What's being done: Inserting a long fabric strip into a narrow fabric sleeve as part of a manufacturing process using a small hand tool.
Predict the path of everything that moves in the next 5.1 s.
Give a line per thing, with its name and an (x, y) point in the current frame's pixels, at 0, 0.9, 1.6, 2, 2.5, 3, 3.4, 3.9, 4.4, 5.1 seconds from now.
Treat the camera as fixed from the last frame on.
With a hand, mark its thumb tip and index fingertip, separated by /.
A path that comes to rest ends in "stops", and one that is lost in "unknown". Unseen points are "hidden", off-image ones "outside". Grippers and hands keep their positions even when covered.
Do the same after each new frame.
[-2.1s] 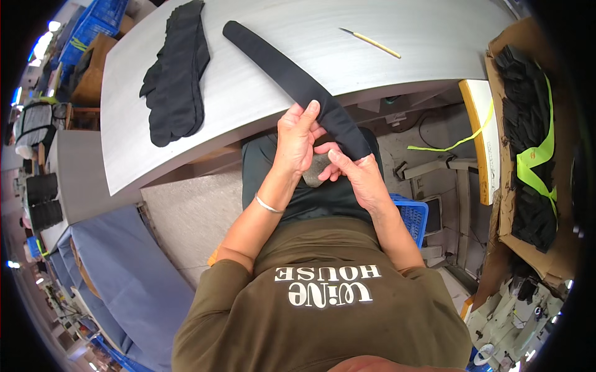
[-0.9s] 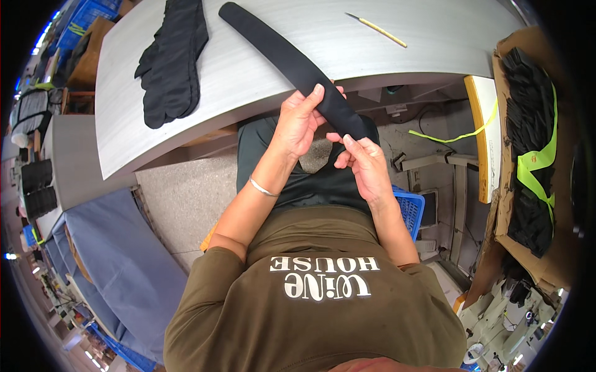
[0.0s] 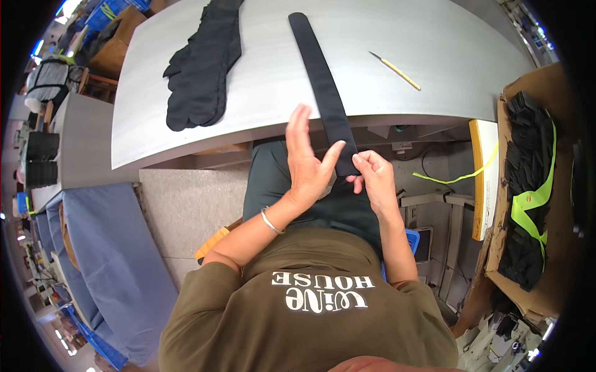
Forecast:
black padded fabric strap: (326, 91) (350, 138) (378, 261) (372, 262) (404, 267) hidden hidden hidden hidden hidden
long grey foam strip: hidden hidden hidden hidden hidden (524, 114) (360, 106) (327, 130) (367, 129) (367, 104)
left hand: (336, 140)/(307, 108) (309, 45)/(295, 28) (296, 40)/(286, 24) (290, 43)/(280, 27) (295, 49)/(286, 33) (305, 52)/(292, 35) (309, 58)/(307, 56) (321, 125)/(314, 110) (344, 144)/(339, 130) (209, 122)/(205, 114)
right hand: (356, 157)/(353, 163) (386, 217)/(383, 220) (364, 297)/(363, 299) (355, 300)/(359, 304) (499, 186)/(507, 181) (514, 138)/(526, 127) (353, 171)/(338, 157) (384, 128)/(374, 116) (341, 59)/(339, 60) (349, 80)/(345, 70)

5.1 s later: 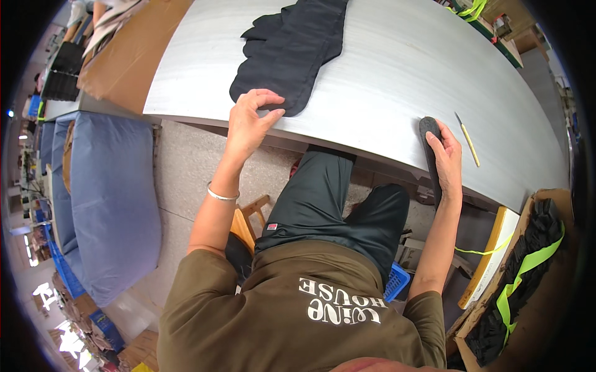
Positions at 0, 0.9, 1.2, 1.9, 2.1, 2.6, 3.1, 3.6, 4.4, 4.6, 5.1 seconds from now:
long grey foam strip: (433, 163) (405, 176) (407, 182) (403, 179) (405, 180) (404, 181) (403, 182) (398, 197) (401, 205) (399, 207) (396, 210)
black fabric sleeve: (296, 58) (400, 92) (402, 99) (399, 104) (399, 106) (396, 110) (398, 110) (400, 115) (408, 119) (407, 119) (405, 124)
left hand: (281, 111)/(279, 101) (391, 149)/(396, 144) (387, 156)/(395, 152) (382, 166)/(388, 155) (383, 167)/(389, 157) (382, 168)/(388, 160) (382, 168)/(388, 162) (387, 169)/(391, 171) (398, 183)/(397, 183) (389, 182)/(390, 184) (383, 190)/(383, 189)
right hand: (429, 134)/(428, 121) (400, 175)/(419, 149) (396, 175)/(414, 150) (390, 170)/(402, 163) (391, 170)/(404, 165) (388, 173)/(398, 166) (391, 173)/(398, 165) (391, 183)/(400, 175) (394, 190)/(400, 187) (393, 191)/(398, 189) (389, 195)/(395, 191)

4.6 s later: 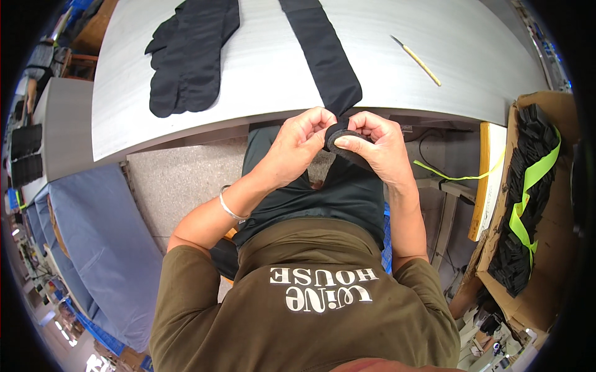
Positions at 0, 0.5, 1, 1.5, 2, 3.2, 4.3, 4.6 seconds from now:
long grey foam strip: (354, 155) (353, 160) (350, 164) (349, 164) (347, 173) (348, 162) stops
black fabric sleeve: (326, 58) (327, 64) (327, 67) (329, 71) (329, 77) (325, 54) (328, 69) (329, 68)
left hand: (333, 132)/(334, 135) (330, 143)/(330, 142) (324, 140)/(320, 137) (330, 143)/(330, 142) (327, 154)/(326, 152) (328, 135)/(330, 137) (334, 141)/(333, 144) (333, 136)/(329, 133)
right hand: (341, 140)/(347, 136) (339, 146)/(345, 140) (336, 151)/(343, 147) (336, 150)/(343, 141) (334, 158)/(340, 155) (338, 148)/(350, 143) (337, 150)/(345, 145) (339, 135)/(345, 134)

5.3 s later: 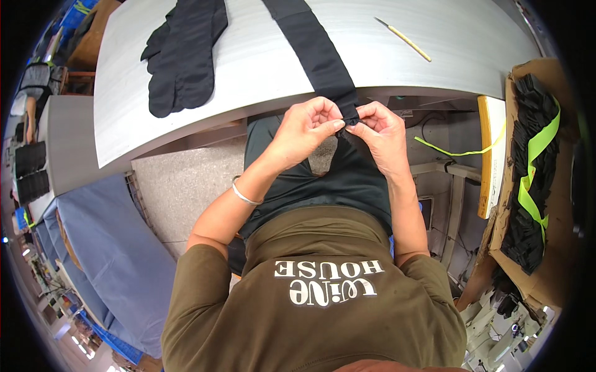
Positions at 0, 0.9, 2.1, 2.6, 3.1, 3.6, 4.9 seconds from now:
long grey foam strip: (359, 149) (373, 154) (365, 132) (369, 128) (364, 118) (364, 107) (393, 168)
black fabric sleeve: (319, 56) (324, 56) (312, 32) (312, 20) stops
left hand: (342, 125)/(339, 123) (350, 119)/(345, 126) (371, 89)/(374, 94) (360, 63)/(367, 68) (352, 58)/(364, 68) (353, 62)/(361, 70) (326, 52)/(345, 64)
right hand: (350, 124)/(353, 116) (366, 116)/(367, 113) (366, 89)/(373, 95) (357, 78)/(366, 79) (358, 80)/(365, 79) (360, 119)/(373, 87) (345, 116)/(346, 89)

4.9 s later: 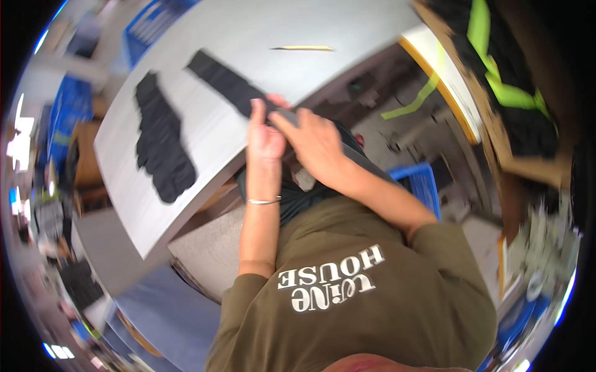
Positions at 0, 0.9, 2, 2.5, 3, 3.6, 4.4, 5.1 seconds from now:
long grey foam strip: (352, 153) hidden (301, 119) (362, 156) (353, 148) (293, 133) stops
black fabric sleeve: (230, 86) (236, 91) (242, 97) (244, 107) (243, 106) (237, 106) (241, 120) (235, 115)
left hand: (253, 101)/(272, 100) (283, 105)/(298, 105) (273, 108)/(291, 108) (273, 111)/(286, 112) (260, 112)/(278, 108) (255, 108)/(270, 103) (274, 123)/(287, 122) (253, 113)/(269, 109)
right hand: (293, 137)/(280, 119) (307, 123)/(301, 110) (304, 133)/(286, 118) (297, 137)/(299, 134) (291, 132)/(287, 124) (306, 150)/(278, 128) (302, 147)/(295, 137) (303, 155)/(283, 140)

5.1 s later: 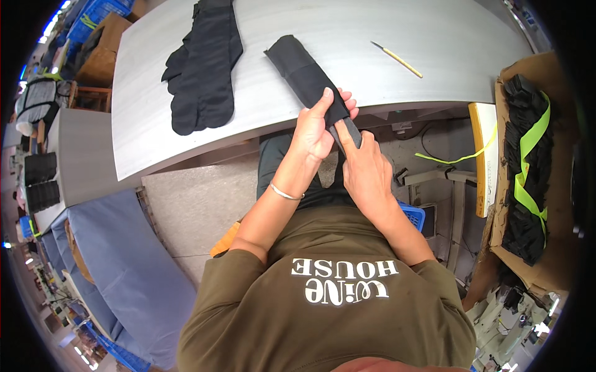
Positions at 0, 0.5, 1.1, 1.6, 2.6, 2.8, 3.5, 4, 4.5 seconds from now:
long grey foam strip: (352, 130) (354, 127) (344, 137) (353, 125) (349, 185) (349, 181) (349, 184) (344, 189) (345, 190)
black fabric sleeve: (307, 78) (313, 73) (316, 75) (314, 76) (340, 101) (344, 97) (342, 96) (345, 111) (342, 109)
left hand: (329, 88)/(341, 93) (337, 92)/(349, 102) (342, 97)/(353, 106) (336, 92)/(350, 95) (358, 139)/(364, 140) (321, 118)/(365, 130) (353, 125)/(364, 132) (315, 137)/(362, 147) (341, 122)/(365, 134)
right hand: (352, 153)/(343, 130) (348, 147)/(342, 124) (350, 144)/(346, 125) (349, 146)/(349, 122) (334, 45)/(343, 58) (340, 43)/(348, 59) (337, 44)/(343, 53) (342, 39)/(349, 48) (335, 43)/(343, 50)

